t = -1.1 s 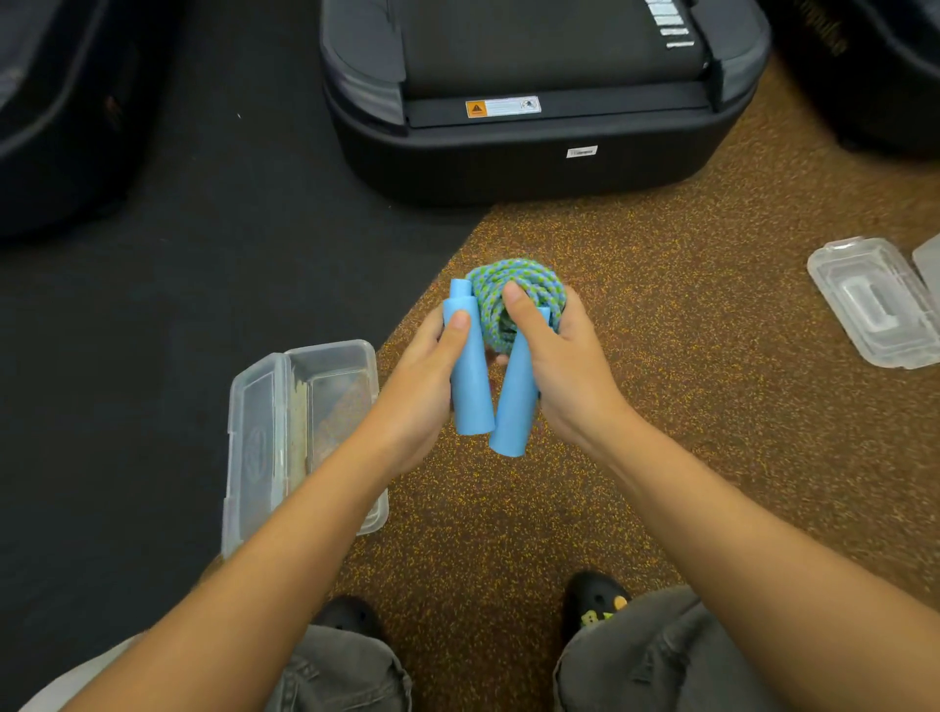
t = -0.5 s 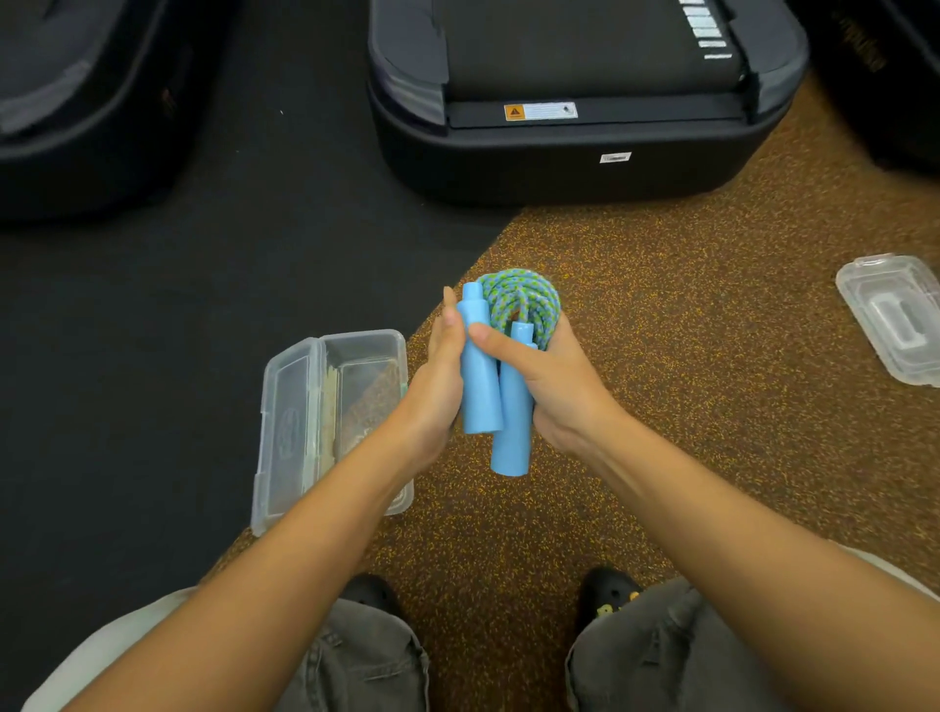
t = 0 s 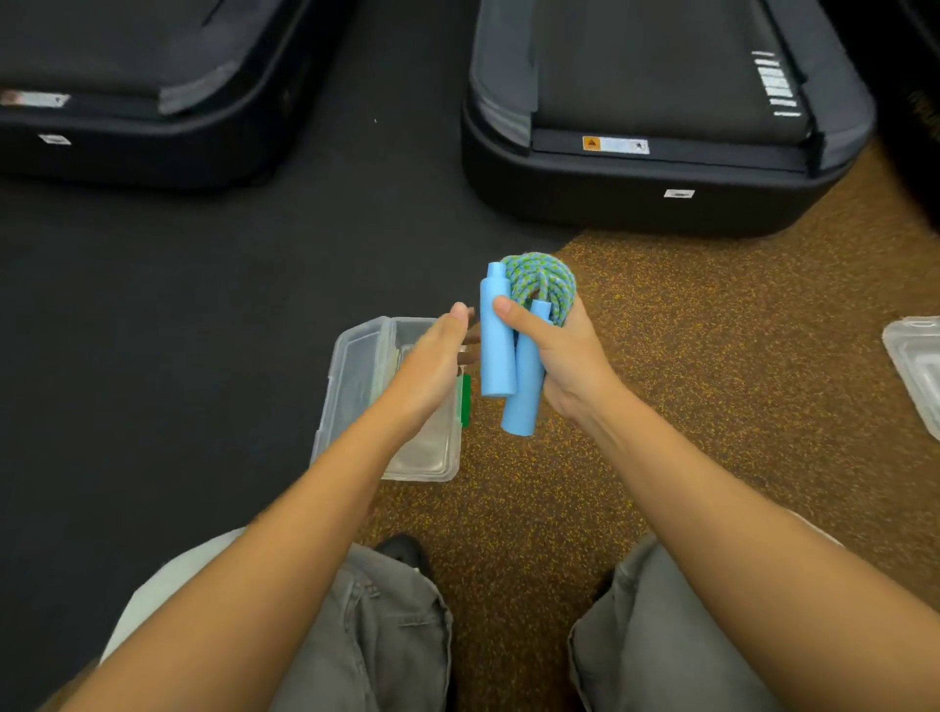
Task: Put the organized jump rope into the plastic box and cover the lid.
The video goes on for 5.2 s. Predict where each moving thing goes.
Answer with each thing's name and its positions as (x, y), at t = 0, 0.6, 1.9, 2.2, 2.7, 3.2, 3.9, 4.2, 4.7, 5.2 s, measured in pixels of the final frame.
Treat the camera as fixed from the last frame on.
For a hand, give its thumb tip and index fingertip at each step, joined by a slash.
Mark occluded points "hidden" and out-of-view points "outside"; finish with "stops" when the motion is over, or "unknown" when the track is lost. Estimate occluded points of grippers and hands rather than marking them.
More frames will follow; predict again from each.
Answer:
coiled green jump rope with blue handles: (526, 335) (462, 348) (411, 401) (412, 407) (408, 400) stops
clear plastic box lid: (354, 389) (354, 389) (354, 389) (354, 389) (354, 389) (354, 389) (361, 399) (385, 384) (418, 391) (419, 395)
left hand: (465, 304)/(491, 309) (335, 335)/(356, 334) (344, 408)/(353, 404) (342, 411)/(350, 404) (346, 410)/(355, 403) (332, 408)/(341, 398) (321, 402)/(327, 391) (338, 390)/(325, 388) (366, 411)/(372, 396) (366, 411)/(372, 400)
right hand: (493, 306)/(516, 284) (418, 318)/(452, 292) (389, 386)/(420, 384) (400, 394)/(431, 393) (398, 400)/(446, 368) (393, 401)/(416, 392) (382, 412)/(396, 400) (414, 399)/(430, 387) (452, 408)/(463, 393) (453, 420)/(467, 402)

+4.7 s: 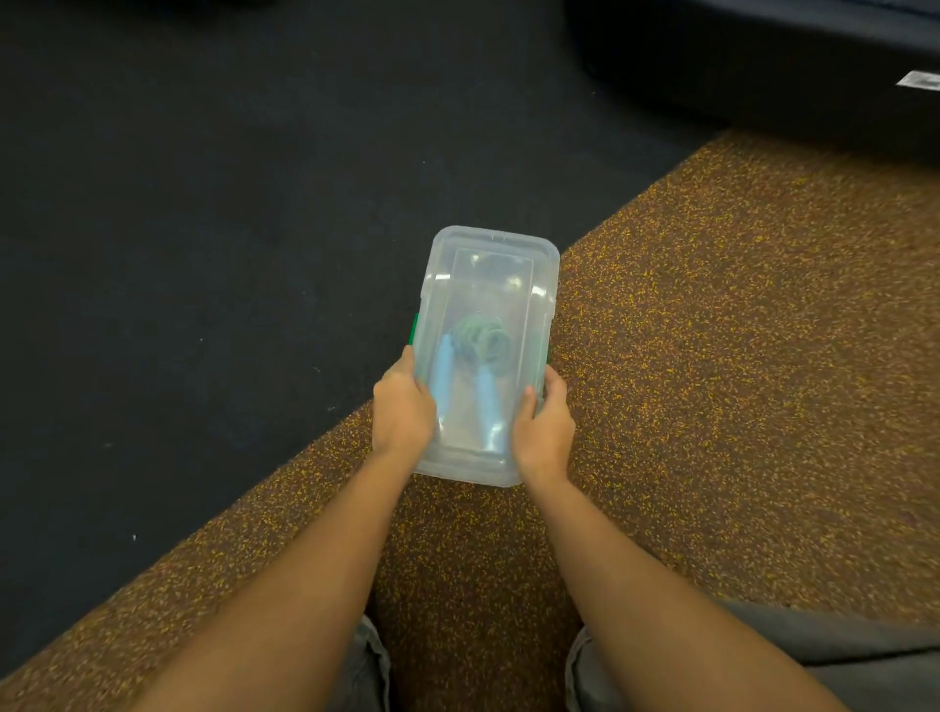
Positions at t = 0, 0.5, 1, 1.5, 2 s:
left hand: (407, 380)/(416, 354) (406, 377)/(414, 359) (408, 376)/(412, 367) (424, 351)/(394, 347) (424, 346)/(425, 351)
right hand: (531, 388)/(546, 364) (528, 402)/(547, 376) (529, 401)/(544, 378) (521, 372)/(560, 384) (535, 362)/(534, 372)

